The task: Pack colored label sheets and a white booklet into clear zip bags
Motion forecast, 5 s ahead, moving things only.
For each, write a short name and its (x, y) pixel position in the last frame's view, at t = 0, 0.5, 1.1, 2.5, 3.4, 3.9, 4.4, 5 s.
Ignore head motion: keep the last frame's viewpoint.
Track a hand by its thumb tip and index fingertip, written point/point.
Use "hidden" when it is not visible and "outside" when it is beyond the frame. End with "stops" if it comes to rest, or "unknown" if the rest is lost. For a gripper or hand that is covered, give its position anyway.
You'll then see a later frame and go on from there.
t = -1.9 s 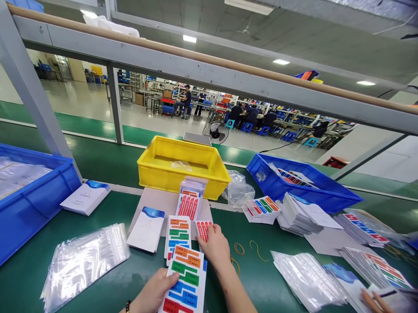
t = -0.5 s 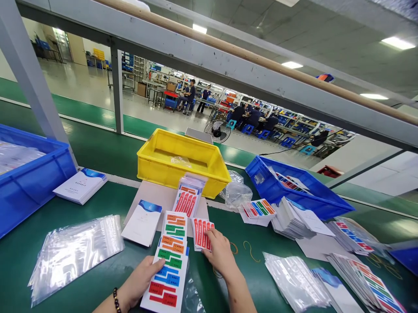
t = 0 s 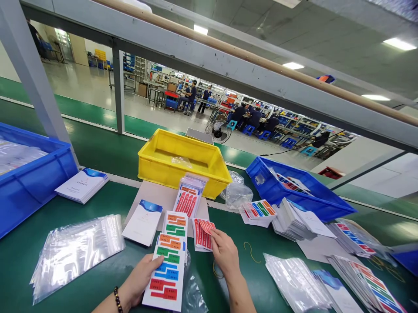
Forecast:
multicolored label sheet with white booklet: (166, 273) (168, 271) (212, 246) hidden hidden hidden hidden hidden
red label sheet: (206, 234) (165, 267) (207, 254) hidden hidden hidden hidden hidden
clear zip bag: (193, 291) (189, 289) (185, 286) (175, 289) (176, 312) (203, 215) (184, 199) (194, 191)
stack of packed zip bags: (191, 192) (191, 192) (191, 192) (191, 192) (191, 192) (191, 192) (190, 185) (196, 185)
left hand: (170, 253)/(172, 262) (169, 258)/(175, 261) (176, 295)/(181, 303) (165, 285)/(176, 284) (170, 296)/outside (159, 240)/(161, 216) unknown
right hand: (213, 239)/(205, 233) (171, 281)/(167, 272) (224, 245)/(221, 234) (193, 287)/(183, 286) (181, 307)/(179, 305) (205, 219)/(199, 222) (190, 211)/(192, 201) (196, 195)/(200, 183)

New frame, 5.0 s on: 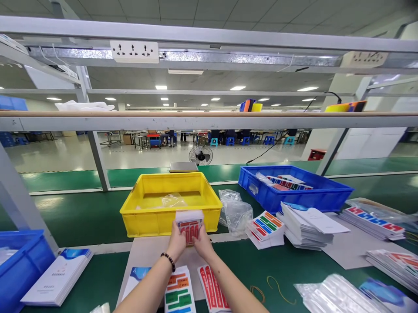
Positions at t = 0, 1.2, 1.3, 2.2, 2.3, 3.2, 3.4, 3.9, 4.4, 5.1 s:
white booklet with blue top: hidden hidden hidden hidden hidden hidden hidden (136, 303) outside outside
left hand: (185, 222)/(184, 218) (113, 284)/(117, 281) outside outside outside outside outside outside outside outside
right hand: (193, 237)/(194, 221) (208, 267)/(210, 250) (208, 284)/(210, 265) outside outside outside outside outside outside outside

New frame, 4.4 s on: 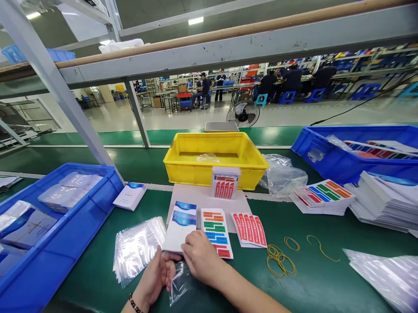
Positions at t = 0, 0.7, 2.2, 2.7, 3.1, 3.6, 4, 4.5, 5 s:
white booklet with blue top: (180, 231) (182, 248) hidden hidden hidden (210, 268) (211, 269) (206, 272) (216, 279)
multicolored label sheet: (216, 232) (215, 232) (218, 251) (216, 257) (214, 261) (212, 267) (211, 266) (210, 261) (222, 275)
red label sheet: (250, 229) (250, 229) (250, 229) (248, 223) (249, 225) (247, 227) (247, 226) (209, 266) (220, 284)
left hand: (163, 244)/(180, 262) (177, 242)/(181, 239) unknown
right hand: (184, 254)/(185, 257) (224, 247)/(216, 239) (212, 286)/(219, 279) (252, 223)/(248, 227) (266, 223)/(257, 223) (252, 242)/(243, 225) (259, 236)/(248, 231) (214, 284)/(207, 280) (229, 265)/(225, 266)

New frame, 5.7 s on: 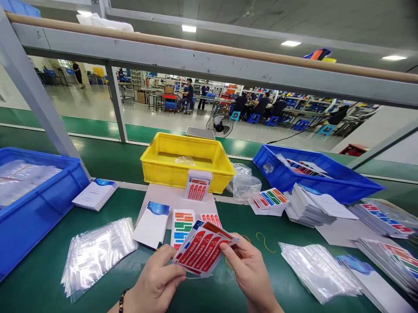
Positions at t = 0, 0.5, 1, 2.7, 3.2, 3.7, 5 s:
clear zip bag: (193, 275) (195, 278) (192, 280) (198, 192) stops
left hand: (180, 271)/(189, 278) (178, 275)/(191, 278) (179, 279)/(181, 284) unknown
right hand: (222, 243)/(214, 237) (211, 273)/(205, 258) (206, 278)/(193, 268) (205, 194)/(207, 192) (199, 213)/(201, 209) (202, 223)/(201, 220) unknown

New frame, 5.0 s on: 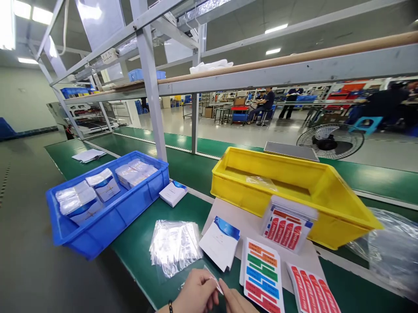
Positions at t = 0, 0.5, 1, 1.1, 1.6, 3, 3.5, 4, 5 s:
clear zip bag: (208, 281) (208, 288) (218, 290) (227, 291) (219, 304) outside stops
white booklet with blue top: (220, 243) (220, 243) (220, 243) (220, 243) (219, 238) (236, 311) outside outside outside
multicolored label sheet: (263, 276) (263, 276) (263, 276) (263, 276) (263, 276) (261, 271) (280, 276) outside (250, 311)
left hand: (220, 275)/(216, 299) (225, 307)/outside (217, 281)/(215, 297) (220, 284)/(224, 287) (212, 289)/(203, 299) (237, 309)/outside (246, 301)/outside (256, 290)/(264, 309) (254, 293)/(258, 304)

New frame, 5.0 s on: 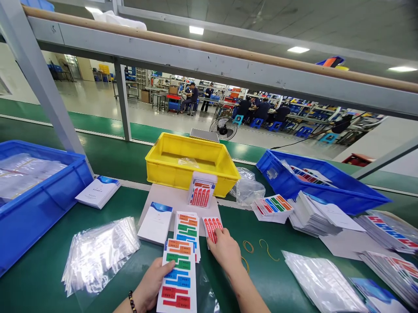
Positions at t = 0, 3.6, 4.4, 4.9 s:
clear zip bag: (204, 291) hidden (191, 287) (211, 200)

